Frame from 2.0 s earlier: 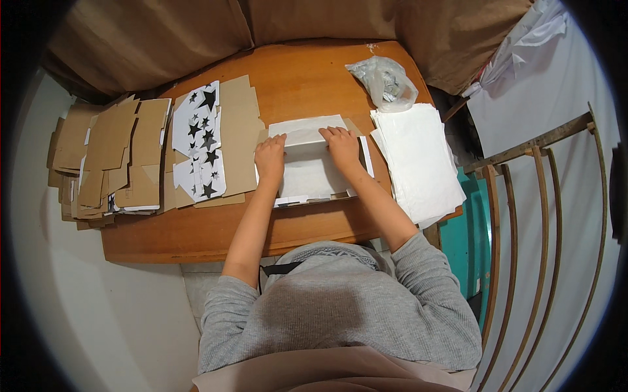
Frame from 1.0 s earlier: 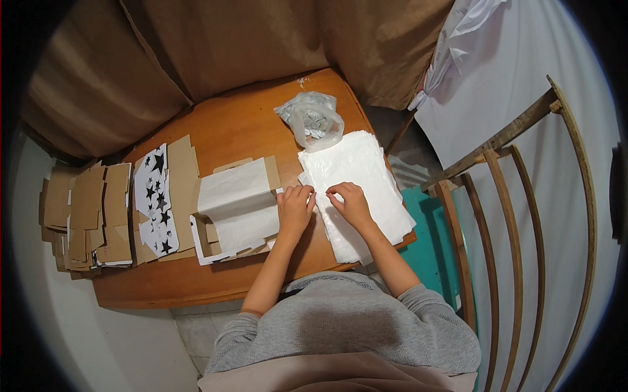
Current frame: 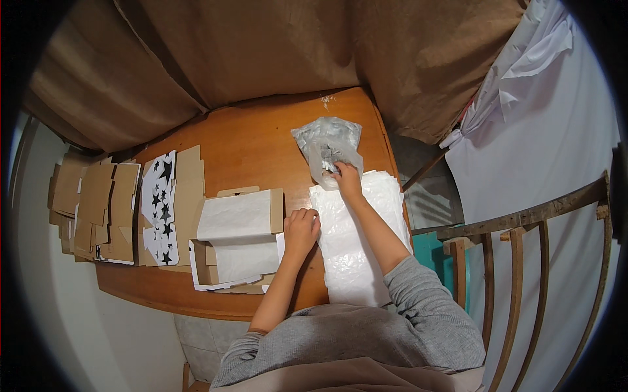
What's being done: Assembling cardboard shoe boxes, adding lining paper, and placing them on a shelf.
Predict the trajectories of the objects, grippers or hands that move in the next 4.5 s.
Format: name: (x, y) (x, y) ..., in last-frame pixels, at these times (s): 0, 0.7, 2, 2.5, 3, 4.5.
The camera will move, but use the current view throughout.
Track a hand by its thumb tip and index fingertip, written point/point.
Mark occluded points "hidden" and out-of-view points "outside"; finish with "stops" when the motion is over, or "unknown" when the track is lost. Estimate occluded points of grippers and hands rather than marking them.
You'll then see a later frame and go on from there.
star-patterned shoe box: (238, 245) (238, 245) (238, 245) (240, 246) (245, 227) (236, 256)
small silica gel packet: hidden (334, 170) (307, 203) (263, 260) (263, 260) hidden
left hand: (318, 220)/(316, 216) (311, 227)/(309, 224) (280, 240)/(280, 236) (206, 254)/(205, 251) (197, 218)/(190, 211) (225, 280)/(208, 262)
right hand: (333, 174)/(337, 162) (331, 173)/(336, 167) (308, 207)/(307, 204) (282, 218)/(282, 206) (279, 184)/(300, 171) (261, 277)/(276, 258)

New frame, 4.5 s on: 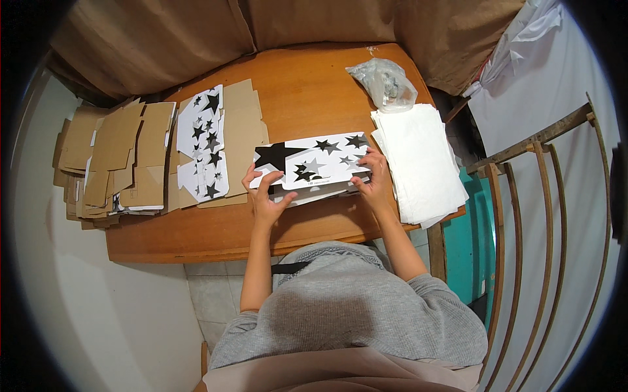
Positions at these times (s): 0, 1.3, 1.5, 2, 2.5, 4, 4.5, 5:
left hand: (298, 195)/(279, 176) (283, 200)/(283, 178) (277, 191)/(281, 175) (277, 184)/(284, 167) (280, 191)/(289, 168) (301, 191)/(299, 173) (301, 190)/(302, 175) (302, 192)/(301, 179)
right hand: (347, 180)/(359, 162) (364, 184)/(353, 169) (364, 182)/(352, 168) (347, 190)/(348, 171) (349, 186)/(344, 170) (351, 175)/(340, 164) (352, 178)/(341, 164) (345, 184)/(337, 174)

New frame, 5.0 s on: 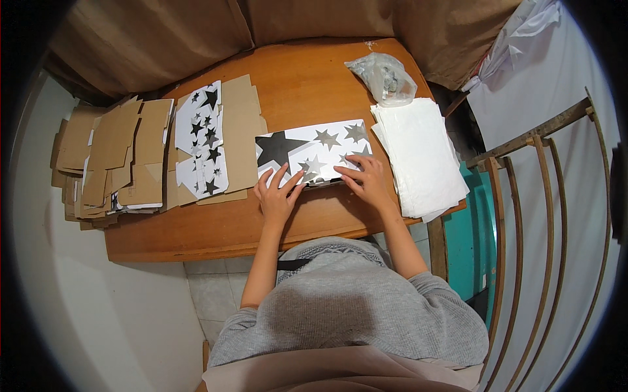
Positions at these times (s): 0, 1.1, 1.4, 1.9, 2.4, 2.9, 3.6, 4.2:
left hand: (302, 187)/(302, 173) (306, 192)/(302, 187) (308, 195)/(304, 190) (307, 195)/(305, 188) (310, 194)/(308, 184) (310, 192)/(307, 184) (316, 185)/(313, 169) (310, 192)/(319, 182)
right hand: (345, 179)/(337, 168) (338, 186)/(337, 176) (334, 191)/(333, 182) (332, 191)/(330, 184) (335, 188)/(336, 179) (339, 190)/(336, 180) (327, 184)/(327, 167) (332, 189)/(328, 183)

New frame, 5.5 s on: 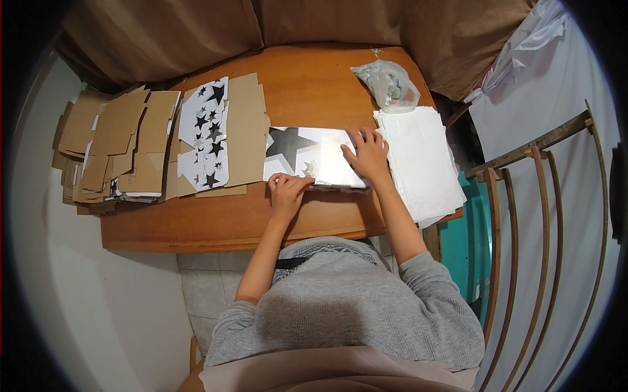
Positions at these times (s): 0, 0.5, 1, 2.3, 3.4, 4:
star-patterned shoe box: (316, 158) (322, 171) (307, 173) outside outside hidden
left hand: (309, 186)/(310, 178) (305, 182)/(291, 169) (292, 195)/(271, 175) outside outside unknown
right hand: (345, 149)/(350, 130) (346, 184)/(356, 168) (335, 197)/(342, 156) outside outside unknown

